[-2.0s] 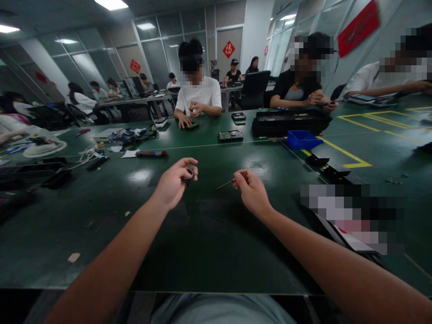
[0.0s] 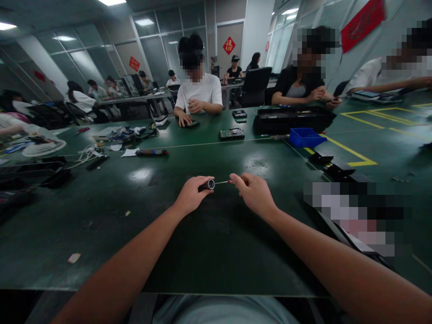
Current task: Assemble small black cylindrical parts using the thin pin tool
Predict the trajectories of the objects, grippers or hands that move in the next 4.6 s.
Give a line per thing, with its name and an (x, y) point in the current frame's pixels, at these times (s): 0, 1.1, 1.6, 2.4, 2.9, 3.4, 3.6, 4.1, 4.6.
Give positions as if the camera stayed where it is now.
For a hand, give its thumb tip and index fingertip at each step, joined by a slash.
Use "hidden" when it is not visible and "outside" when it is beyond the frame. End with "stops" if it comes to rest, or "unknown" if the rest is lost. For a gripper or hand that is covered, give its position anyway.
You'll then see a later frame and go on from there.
right hand: (232, 174)/(238, 191) (233, 178)/(231, 176) (240, 168)/(237, 176) (235, 173)/(233, 177) (234, 174)/(232, 178) (235, 174)/(233, 178) (233, 176)/(232, 178) (234, 176)/(233, 179) (237, 174)/(234, 177)

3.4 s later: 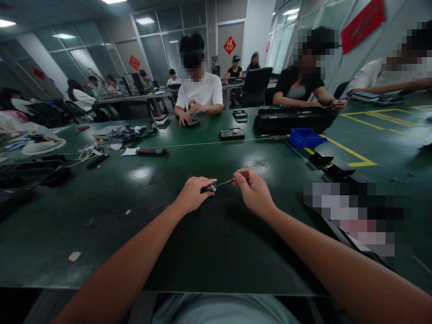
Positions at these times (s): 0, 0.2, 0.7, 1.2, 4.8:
black cylindrical part with silver rim: (210, 188) (210, 189) (209, 188) (204, 181) hidden
left hand: (213, 193)/(217, 180) (212, 193)/(217, 181) (212, 194)/(216, 182) (211, 184)/(211, 175) unknown

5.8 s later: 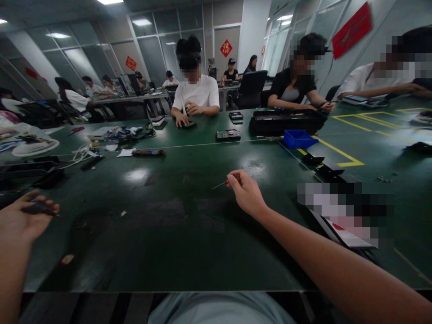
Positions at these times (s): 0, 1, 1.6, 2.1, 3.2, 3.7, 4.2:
black cylindrical part with silver rim: (38, 209) (197, 182) (207, 187) (207, 184) (206, 183) (206, 185) (209, 186)
left hand: (46, 204)/(42, 197) (198, 180)/(206, 170) (207, 191)/(215, 184) (209, 188)/(213, 178) stops
right hand: (229, 176)/(227, 179) (229, 175)/(227, 179) (227, 178)/(225, 183) (235, 173)/(232, 172) (227, 178)/(226, 179) (231, 176)/(225, 177) (235, 169)/(232, 173)

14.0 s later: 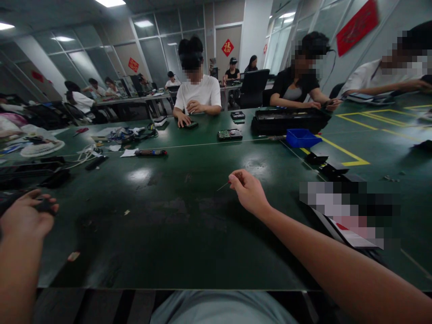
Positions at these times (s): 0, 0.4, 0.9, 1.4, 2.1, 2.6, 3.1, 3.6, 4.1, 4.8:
black cylindrical part with silver rim: (44, 207) (123, 179) (197, 182) (211, 189) (209, 185) stops
left hand: (52, 200)/(45, 192) (126, 175)/(126, 166) (200, 176)/(203, 164) (212, 195)/(218, 180) (212, 189)/(215, 180) stops
right hand: (231, 176)/(229, 180) (231, 175)/(229, 180) (231, 176)/(230, 180) (228, 177)/(228, 182) (236, 172)/(234, 173) (233, 172)/(233, 177) (228, 176)/(232, 181) (232, 174)/(228, 179) (235, 173)/(234, 171) (243, 165)/(240, 172)

